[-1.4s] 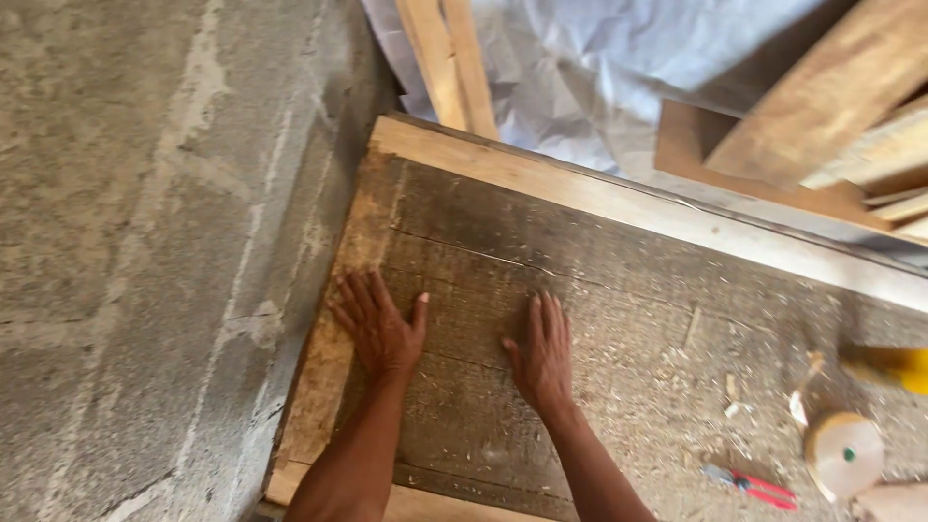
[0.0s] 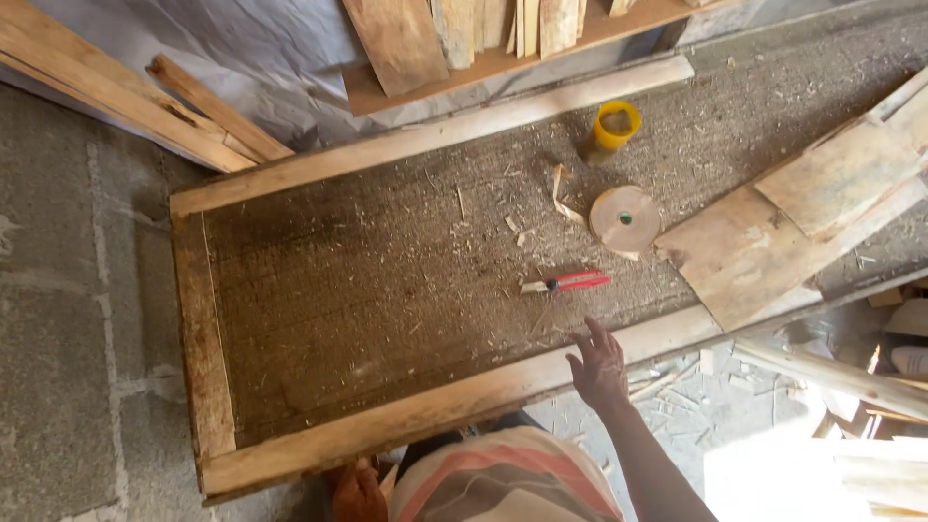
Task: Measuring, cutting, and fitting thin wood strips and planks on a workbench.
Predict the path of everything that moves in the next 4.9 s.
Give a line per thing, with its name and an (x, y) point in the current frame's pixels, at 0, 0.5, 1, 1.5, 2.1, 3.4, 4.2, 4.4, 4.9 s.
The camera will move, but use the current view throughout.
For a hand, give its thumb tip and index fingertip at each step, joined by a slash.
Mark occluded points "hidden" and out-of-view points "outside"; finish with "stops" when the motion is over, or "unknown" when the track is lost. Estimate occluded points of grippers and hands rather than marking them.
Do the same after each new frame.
thin rectangular wood sheet with dark stains: (838, 177) (838, 177) (838, 177) (838, 177) (838, 177) (817, 170) (661, 178) (523, 231) (383, 297)
left hand: (364, 453)/(373, 465) (403, 412)/(395, 410) (475, 335)/(437, 307) (493, 326)/(440, 294) (494, 328)/(442, 294) (490, 338)/(439, 304) (478, 316)/(451, 315) (442, 288)/(451, 303) (367, 336)/(371, 339)
right hand: (569, 360)/(572, 336) (553, 338)/(556, 307) (509, 326)/(510, 297) (560, 106)/(564, 65) (551, 54)/(574, 3) (772, 229)/(782, 219) (714, 242)/(713, 230) (614, 269)/(607, 252) (496, 289)/(491, 265)

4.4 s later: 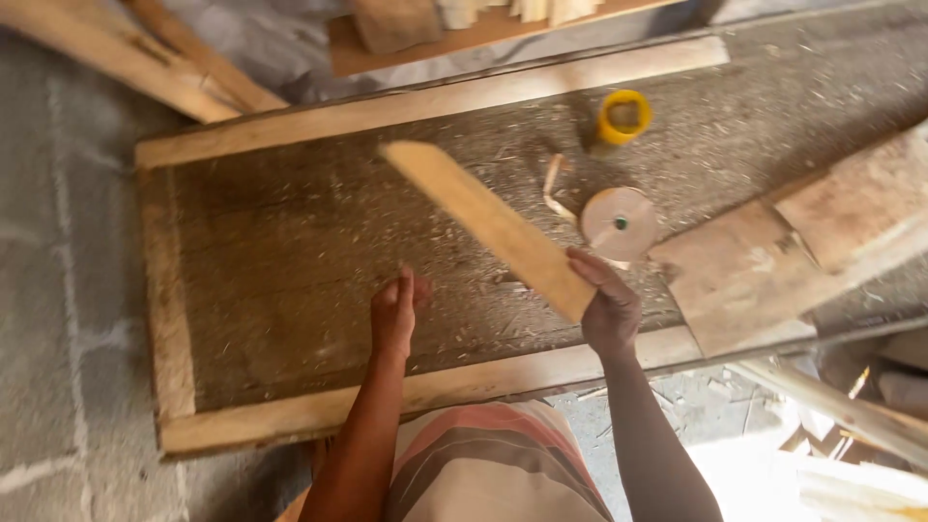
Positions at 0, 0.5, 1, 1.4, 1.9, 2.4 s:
thin rectangular wood sheet with dark stains: (490, 229) (319, 286) (314, 278) (305, 292) (283, 286) (263, 218)
left hand: (406, 273)/(418, 288) (323, 314)/(327, 318) (282, 321)/(276, 310) (260, 300)/(220, 287) (247, 290)/(237, 277) (199, 255)/(193, 249)
right hand: (589, 283)/(583, 264) (460, 284)/(459, 256) (445, 273)/(445, 254) (434, 278)/(433, 260) (405, 284)/(406, 262) (367, 229)/(375, 208)

